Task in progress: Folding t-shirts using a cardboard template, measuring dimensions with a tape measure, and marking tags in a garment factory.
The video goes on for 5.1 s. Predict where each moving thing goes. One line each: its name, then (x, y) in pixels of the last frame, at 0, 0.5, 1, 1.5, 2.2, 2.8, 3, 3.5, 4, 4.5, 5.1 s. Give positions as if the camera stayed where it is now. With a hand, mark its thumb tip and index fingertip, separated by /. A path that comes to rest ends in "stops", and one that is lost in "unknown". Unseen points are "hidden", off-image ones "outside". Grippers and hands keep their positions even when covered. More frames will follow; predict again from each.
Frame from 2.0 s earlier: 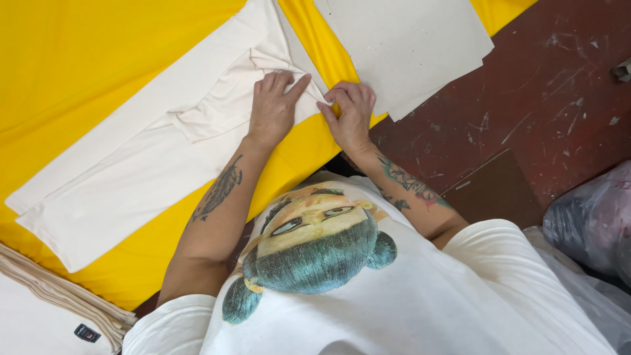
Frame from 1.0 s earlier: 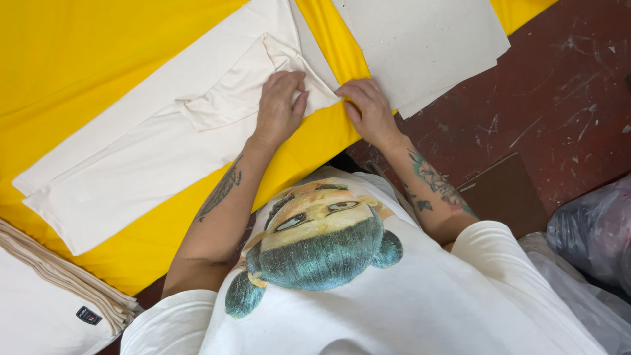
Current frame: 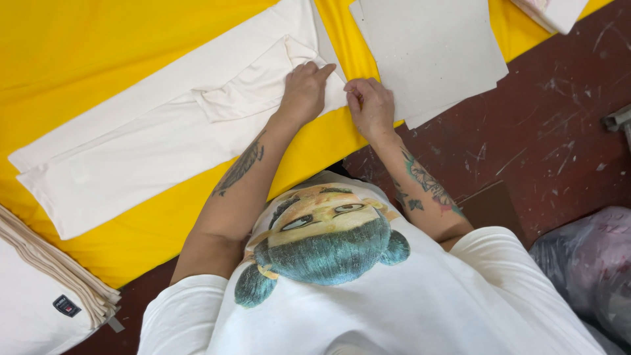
cream FUBU t-shirt with hang tags: (182, 118) (177, 126) (163, 124) (275, 47) (310, 51) (304, 57) (307, 59) (307, 58) (307, 52) (313, 57) (292, 29)
left hand: (319, 86)/(333, 64) (96, 158)/(75, 149) (50, 187)/(43, 186) outside (281, 113)/(271, 101) (279, 138)/(283, 124) (275, 130)/(281, 127) (292, 97)/(285, 71) (320, 104)/(302, 61) (236, 100)/(200, 85) (255, 45)/(264, 8)
right hand: (351, 93)/(348, 90) (238, 135)/(226, 97) (228, 176)/(216, 138) (265, 167)/(254, 152) (393, 58)/(418, 33) (397, 21)/(416, 10) outside outside (314, 41)/(314, 20) (351, 34)/outside (377, 1)/outside

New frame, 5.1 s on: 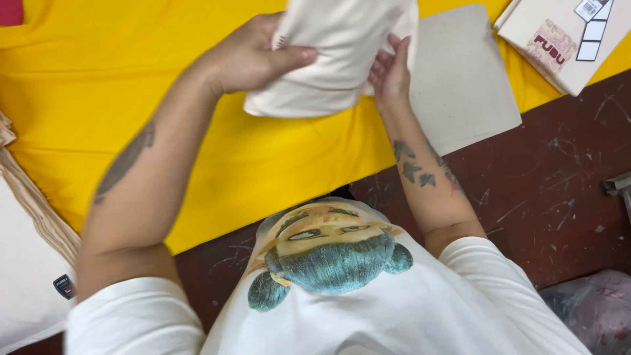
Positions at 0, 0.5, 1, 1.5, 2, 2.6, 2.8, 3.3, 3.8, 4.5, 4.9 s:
cream FUBU t-shirt with hang tags: (335, 54) (280, 120) (278, 117) (281, 114) (285, 112) (286, 113) (286, 112) (275, 112) (290, 109) stops
left hand: (309, 62)/(320, 34) (185, 166)/(202, 150) (211, 150)/(209, 147) (290, 146)/(280, 127) (256, 128)/(252, 107) (309, 100)/(291, 97) (293, 97)/(290, 98) (290, 87)/(293, 87) (352, 86)/(355, 78) (304, 72)/(302, 50) (303, 74)/(302, 42)
right hand: (411, 42)/(388, 36) (372, 95)/(381, 88) (369, 86)/(380, 89) (321, 157)/(328, 148) (332, 146)/(331, 148) (361, 90)/(390, 65) (354, 83)/(365, 73) (334, 97)/(333, 63) (384, 115)/(388, 95) (365, 87)/(370, 70) (356, 86)/(355, 69)

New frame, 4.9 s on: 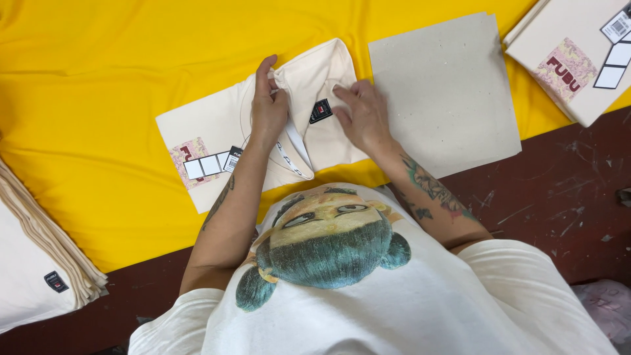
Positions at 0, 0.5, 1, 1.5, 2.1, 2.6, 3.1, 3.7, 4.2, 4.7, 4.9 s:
cream FUBU t-shirt with hang tags: (258, 128) (264, 128) (263, 130) (265, 125) (258, 136) (228, 148) (223, 150) (229, 141) (219, 147) stops
left hand: (278, 95)/(276, 60) (298, 88)/(295, 77) (293, 89)/(274, 61) (326, 128)/(331, 112) (273, 126)/(271, 123) (229, 130)/(228, 131) (240, 117)/(233, 100) (266, 82)/(267, 78) (266, 174)/(282, 163) (291, 184)/(305, 176) (302, 183)/(311, 174)
right hand: (336, 108)/(335, 90) (336, 148)/(339, 118) (339, 147)/(339, 122) (370, 92)/(373, 85) (321, 108)/(323, 78) (268, 134)/(259, 123) (258, 144)/(241, 118) (240, 146)/(247, 142) (266, 156)/(267, 144) (326, 181)/(319, 161) (331, 184)/(321, 160)

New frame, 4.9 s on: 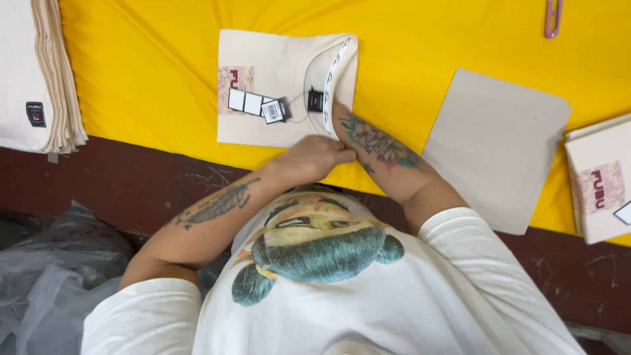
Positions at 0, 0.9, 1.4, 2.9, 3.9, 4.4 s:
cream FUBU t-shirt with hang tags: (286, 89) (276, 84) (271, 90) (321, 74) (332, 61) (323, 57)
left hand: (341, 160)/(354, 157) (321, 65)/(324, 55) (319, 149)/(308, 104) (255, 56)/(258, 50) outside outside
right hand: (360, 177)/(363, 150) (308, 125)/(313, 74) (300, 108)/(309, 75) (280, 152)/(274, 120) (293, 135)/(284, 114) (317, 116)/(323, 90)

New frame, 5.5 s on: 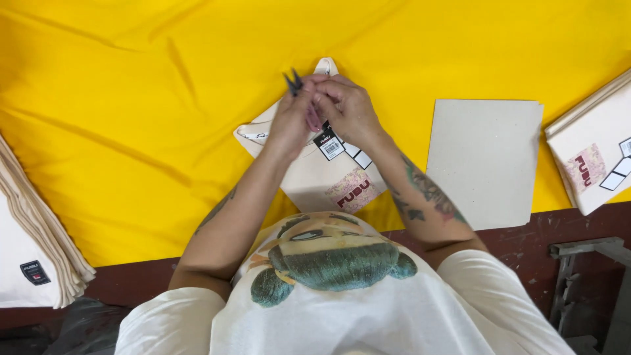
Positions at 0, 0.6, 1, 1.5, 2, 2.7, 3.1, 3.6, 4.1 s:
cream FUBU t-shirt with hang tags: (317, 148) (322, 149) (324, 148) (325, 151) (315, 152) (306, 133) (307, 131) (303, 128) (311, 137)
pink thread snips: (304, 99) (306, 86) (312, 84) (277, 64) (175, 98) stops
left hand: (303, 80)/(320, 76) (310, 91)/(308, 69) (316, 89)/(314, 69) (280, 74)/(281, 57) (246, 140)/(237, 132) (261, 143)/(249, 127) (267, 118)/(253, 107) (320, 150)/(325, 136) (279, 133)/(262, 115)
right hand: (320, 91)/(314, 87) (330, 60)/(331, 62) (331, 56)/(329, 60) (340, 53)/(334, 59) (353, 135)/(356, 129) (364, 126)/(355, 125) (356, 109)/(378, 90) (338, 132)/(341, 137) (347, 128)/(355, 111)

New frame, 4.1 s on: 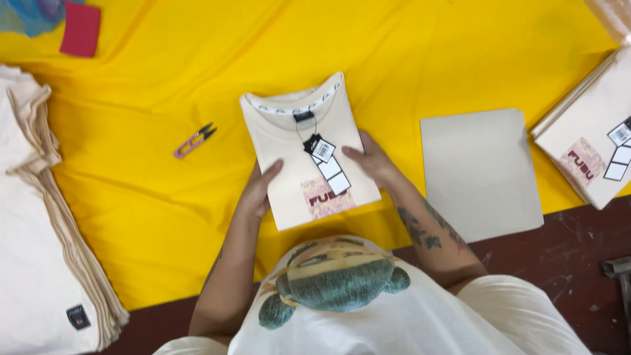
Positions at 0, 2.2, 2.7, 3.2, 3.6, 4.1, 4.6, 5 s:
cream FUBU t-shirt with black hem label: (35, 247) outside outside outside outside outside outside outside
left hand: (282, 157)/(268, 147) outside outside outside outside outside outside outside

